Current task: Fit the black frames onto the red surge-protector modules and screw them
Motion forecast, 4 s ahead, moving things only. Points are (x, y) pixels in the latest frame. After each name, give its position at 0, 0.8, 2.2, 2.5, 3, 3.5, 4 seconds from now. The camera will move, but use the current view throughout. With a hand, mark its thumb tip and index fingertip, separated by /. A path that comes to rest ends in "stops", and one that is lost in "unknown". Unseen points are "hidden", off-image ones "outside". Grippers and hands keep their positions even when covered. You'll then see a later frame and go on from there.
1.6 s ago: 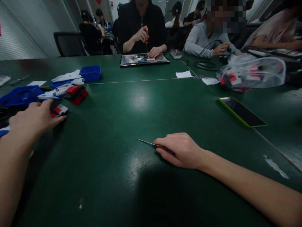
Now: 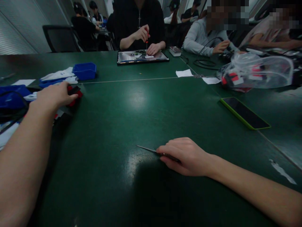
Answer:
small screwdriver with clear yellowish handle: (157, 152) (164, 139) (176, 134) (176, 134) (174, 130) (175, 126) (175, 126)
black rectangular frame: (74, 91) hidden (148, 156) (147, 157) (148, 156) (155, 147) (155, 148)
red surge-protector module: (75, 97) (75, 97) (72, 95) (72, 95) (115, 113) (131, 136) (131, 136)
small black mounting bracket: hidden hidden hidden hidden hidden (79, 100) (72, 98)
right hand: (163, 159)/(158, 156) (165, 145)/(160, 139) (161, 163)/(162, 159) (161, 162)/(162, 158) (159, 159)/(159, 151) (162, 146)/(161, 140) (161, 146)/(160, 140)

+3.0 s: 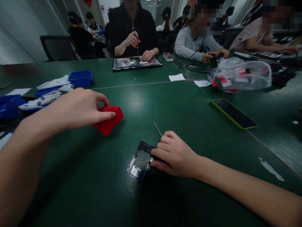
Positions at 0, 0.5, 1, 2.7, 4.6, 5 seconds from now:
black rectangular frame: (141, 161) (148, 152) (148, 153) (150, 152) (156, 152) (155, 152)
red surge-protector module: (109, 120) (124, 142) (124, 142) hidden (137, 149) (137, 149)
small black mounting bracket: hidden (73, 109) (68, 106) hidden (115, 154) (115, 154)
left hand: (116, 114)/(106, 108) (86, 99)/(80, 98) (80, 109)/(70, 108) unknown
right hand: (151, 164)/(152, 156) (154, 151)/(154, 144) (153, 150)/(153, 144) (156, 150)/(154, 144) stops

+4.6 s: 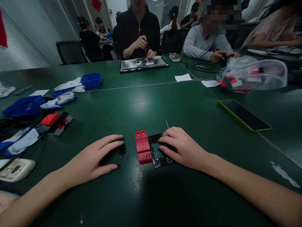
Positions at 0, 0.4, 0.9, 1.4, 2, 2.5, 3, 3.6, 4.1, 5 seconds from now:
black rectangular frame: (160, 151) (159, 150) (159, 150) (159, 151) (159, 151) (158, 149) (159, 148) (160, 145) (161, 145) (166, 146)
right hand: (160, 147)/(157, 144) (160, 147)/(158, 143) (161, 147)/(158, 143) (160, 148)/(157, 143) (160, 147)/(157, 143) (160, 147)/(157, 143) (163, 143)/(156, 140) (169, 140)/(155, 132) (171, 143)/(157, 135) (169, 141)/(167, 130)

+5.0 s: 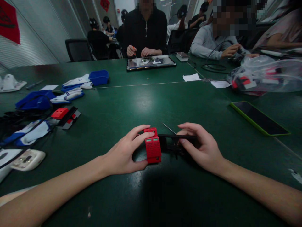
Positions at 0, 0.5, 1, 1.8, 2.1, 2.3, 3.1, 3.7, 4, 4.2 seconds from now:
black rectangular frame: (177, 144) (174, 130) (173, 135) (157, 154) (152, 147) (153, 148) (153, 149) (155, 143) (156, 145) (155, 148)
left hand: (146, 160)/(155, 134) (147, 160)/(155, 134) (149, 167)/(152, 134) (150, 164)/(150, 127) (147, 162)/(150, 128) (147, 163)/(151, 129) (149, 173)/(152, 134) (146, 164)/(157, 150) (143, 162)/(157, 155) (144, 164)/(152, 154)
right hand: (180, 140)/(179, 128) (184, 130)/(178, 122) (179, 148)/(175, 134) (162, 175)/(154, 159) (158, 167)/(149, 153) (161, 166)/(150, 152) (163, 166)/(149, 159) (160, 177)/(162, 137) (165, 163)/(165, 131) (166, 157)/(167, 129)

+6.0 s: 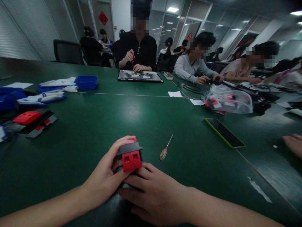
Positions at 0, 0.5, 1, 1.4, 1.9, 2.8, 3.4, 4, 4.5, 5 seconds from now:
black rectangular frame: (130, 149) (134, 147) stops
red surge-protector module: (132, 158) (135, 155) stops
small black mounting bracket: (120, 176) (130, 186) (138, 177) (138, 173) (136, 172) (136, 171) (138, 171) (138, 168) stops
left hand: (134, 166)/(134, 143) (133, 167)/(137, 143) (133, 180)/(137, 143) (132, 174)/(136, 143) (131, 177)/(137, 144) (131, 175)/(138, 144) (133, 173)/(137, 144) stops
right hand: (131, 213)/(120, 195) (143, 189)/(135, 194) (144, 177)/(136, 177) (142, 181)/(140, 172) (144, 174)/(139, 173) (144, 173)/(138, 173) (145, 175)/(142, 170) (148, 171)/(146, 172) stops

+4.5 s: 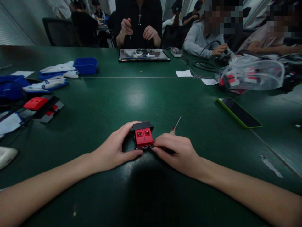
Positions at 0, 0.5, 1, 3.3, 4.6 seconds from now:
small screwdriver with clear yellowish handle: (175, 129) (175, 129) (175, 129) (169, 167) (171, 161)
black rectangular frame: (142, 127) (141, 127) (139, 128) (124, 128) (124, 127)
red surge-protector module: (143, 136) (143, 136) (141, 138) (133, 134) (133, 134)
small black mounting bracket: (145, 148) (144, 148) (142, 150) (134, 140) (134, 140)
left hand: (142, 151)/(142, 123) (143, 151)/(143, 123) (143, 151)/(140, 126) (139, 140)/(134, 128) (137, 140)/(134, 127)
right hand: (154, 150)/(153, 151) (154, 150)/(153, 151) (151, 152)/(149, 152) (187, 192)/(179, 200) (178, 171)/(168, 168)

